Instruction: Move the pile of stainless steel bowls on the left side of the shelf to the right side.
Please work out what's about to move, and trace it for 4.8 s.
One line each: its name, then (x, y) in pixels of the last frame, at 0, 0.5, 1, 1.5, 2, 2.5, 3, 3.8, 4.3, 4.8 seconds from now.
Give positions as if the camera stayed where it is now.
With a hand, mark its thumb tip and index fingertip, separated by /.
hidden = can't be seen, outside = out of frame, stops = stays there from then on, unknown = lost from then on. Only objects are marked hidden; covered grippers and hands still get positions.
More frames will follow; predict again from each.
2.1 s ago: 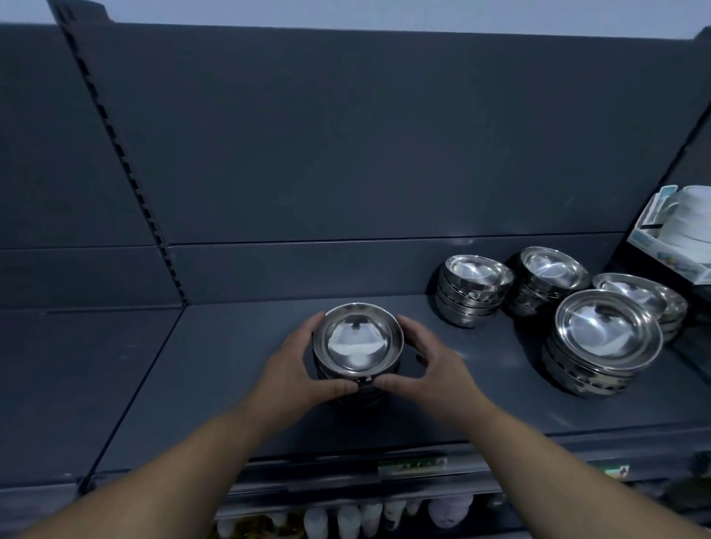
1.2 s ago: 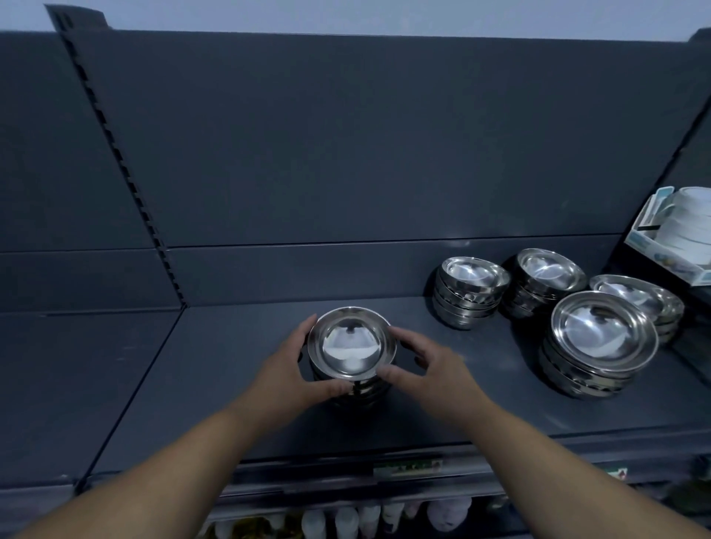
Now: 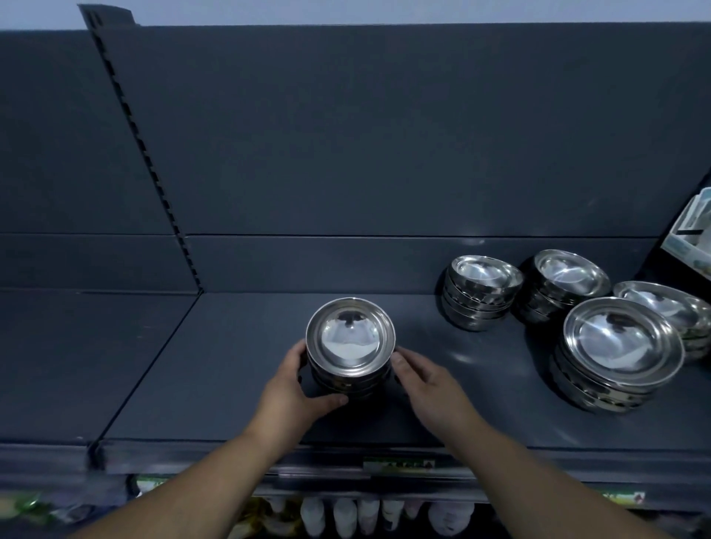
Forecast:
stack of stainless steel bowls: (350, 347) (350, 347) (349, 345) (349, 347) (308, 349) (172, 351) (151, 362) (158, 361) (151, 362) (162, 360)
left hand: (350, 405)/(319, 341) (355, 397)/(320, 322) (358, 398)/(313, 319) (358, 389)/(304, 319) (303, 409)/(280, 339) (158, 409)/(157, 341) (130, 414)/(141, 342) (134, 423)/(135, 340) (125, 404)/(130, 327) (129, 415)/(136, 342)
right hand: (387, 359)/(384, 346) (377, 384)/(385, 321) (370, 388)/(384, 322) (373, 386)/(387, 320) (334, 414)/(341, 338) (195, 408)/(210, 345) (165, 395)/(196, 353) (169, 427)/(207, 359) (162, 415)/(199, 339) (176, 422)/(212, 353)

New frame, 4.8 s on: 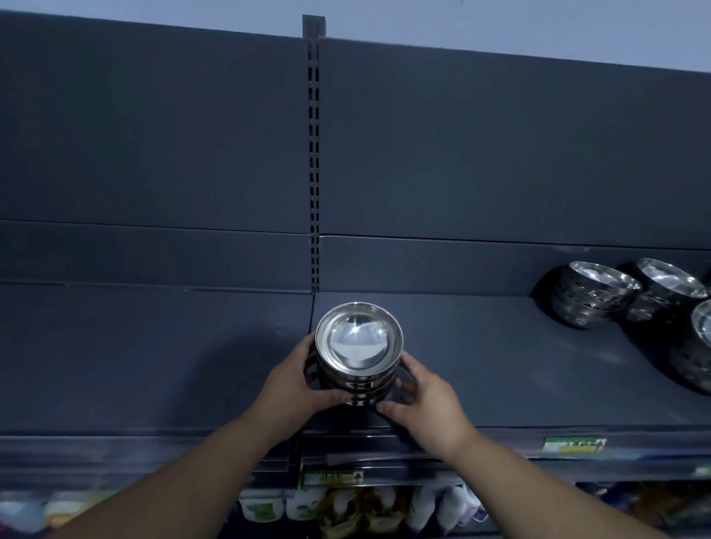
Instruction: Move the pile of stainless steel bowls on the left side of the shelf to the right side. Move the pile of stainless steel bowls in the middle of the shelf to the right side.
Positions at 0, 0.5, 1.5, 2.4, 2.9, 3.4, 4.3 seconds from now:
stack of stainless steel bowls: (693, 347) (693, 347) (693, 347) (686, 351) (635, 353) (503, 343) (456, 346)
left hand: (353, 402)/(332, 334) (351, 407)/(328, 331) outside/(682, 395) outside outside/(678, 347) (560, 402)/(530, 342) (489, 391)/(452, 323)
right hand: (376, 410)/(391, 345) (374, 419)/(389, 351) outside outside outside (570, 397)/(568, 339) (499, 394)/(500, 328)

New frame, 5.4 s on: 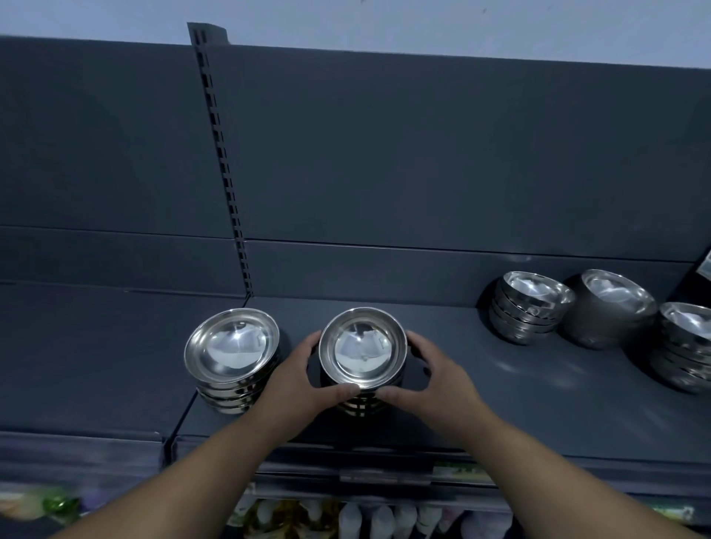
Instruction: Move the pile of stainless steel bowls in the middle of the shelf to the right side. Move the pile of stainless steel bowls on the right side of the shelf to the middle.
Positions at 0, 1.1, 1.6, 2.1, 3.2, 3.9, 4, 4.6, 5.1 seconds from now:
stack of stainless steel bowls: (363, 359) (361, 364) (364, 363) (364, 361) (363, 364) (344, 363) stops
left hand: (361, 388)/(327, 326) (363, 395)/(321, 323) (366, 394)/(326, 321) (366, 399)/(331, 326) (357, 402)/(335, 335) (497, 437)/(473, 356) (555, 466)/(524, 382) outside/(672, 371) (694, 400)/(647, 344)
right hand: (375, 395)/(398, 330) (382, 394)/(397, 342) (388, 400)/(404, 340) (392, 400)/(404, 339) (375, 421)/(393, 357) (540, 467)/(543, 412) (621, 499)/(617, 438) outside outside

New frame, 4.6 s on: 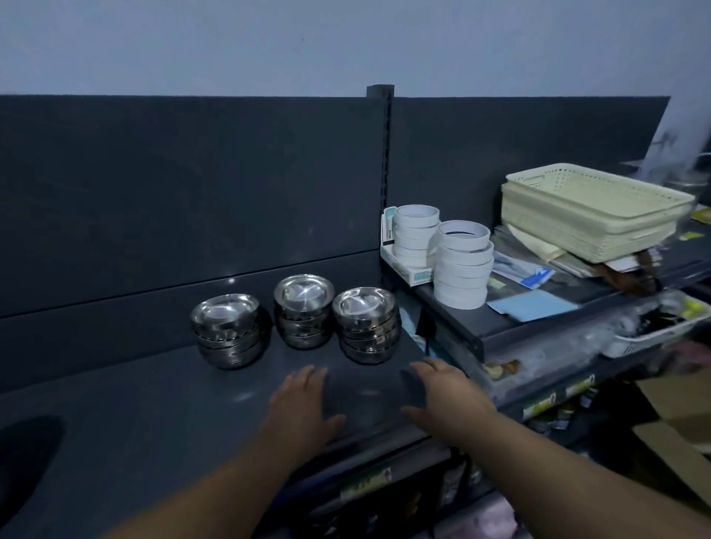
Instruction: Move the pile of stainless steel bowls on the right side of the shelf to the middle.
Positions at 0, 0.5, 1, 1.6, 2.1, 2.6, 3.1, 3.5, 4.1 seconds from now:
stack of stainless steel bowls: (367, 323) (368, 324) (343, 353) (142, 413) (105, 423) (117, 421) (105, 418) (108, 420) (101, 421)
left hand: (348, 410)/(327, 357) (368, 372)/(341, 332) (357, 400)/(326, 371) (152, 472)/(121, 443) (109, 475)/(80, 427) (114, 485)/(72, 425) (109, 470)/(69, 412) (112, 480)/(67, 413) (100, 465)/(61, 401)
right hand: (399, 406)/(409, 357) (388, 370)/(397, 319) (360, 396)/(376, 360) (172, 464)/(194, 418) (105, 484)/(173, 387) (141, 471)/(164, 395) (131, 459)/(143, 377) (129, 469)/(149, 382) (124, 454)/(142, 376)

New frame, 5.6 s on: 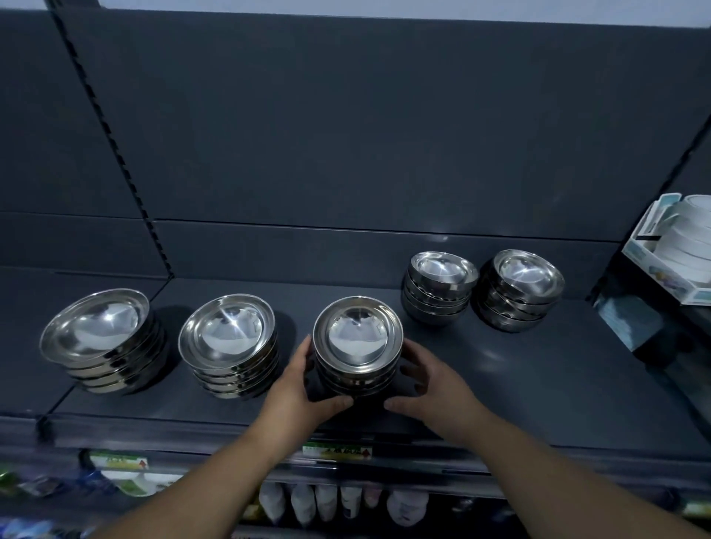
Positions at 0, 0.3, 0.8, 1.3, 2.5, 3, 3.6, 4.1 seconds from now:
left hand: (354, 405)/(317, 335) (352, 405)/(328, 340) (361, 403)/(338, 339) (360, 388)/(326, 319) (360, 387)/(332, 318) (367, 339)/(343, 286) (411, 289)/(403, 244) (410, 306)/(413, 257)
right hand: (383, 409)/(396, 336) (381, 407)/(396, 348) (381, 404)/(401, 344) (382, 389)/(402, 323) (383, 387)/(405, 325) (431, 388)/(450, 357) (455, 346)/(486, 303) (443, 324)/(471, 288)

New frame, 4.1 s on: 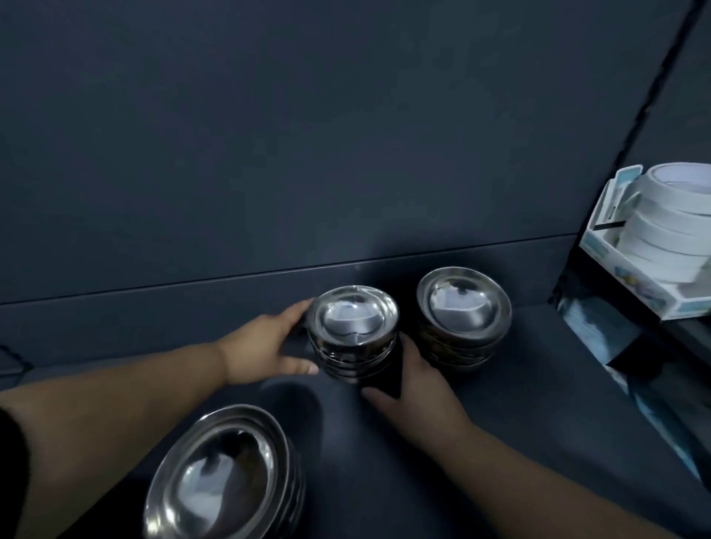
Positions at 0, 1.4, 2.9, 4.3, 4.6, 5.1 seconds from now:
stack of stainless steel bowls: (353, 331) (453, 423) (456, 461) (458, 464) (454, 461) (452, 460)
left hand: (318, 371)/(321, 298) (465, 515)/(414, 389) outside/(392, 418) (470, 534)/(384, 412) (466, 538)/(383, 409) (469, 522)/(400, 426)
right hand: (363, 388)/(399, 325) (491, 502)/(494, 415) outside/(489, 422) (499, 529)/(487, 395) (497, 529)/(488, 406) (496, 509)/(494, 407)

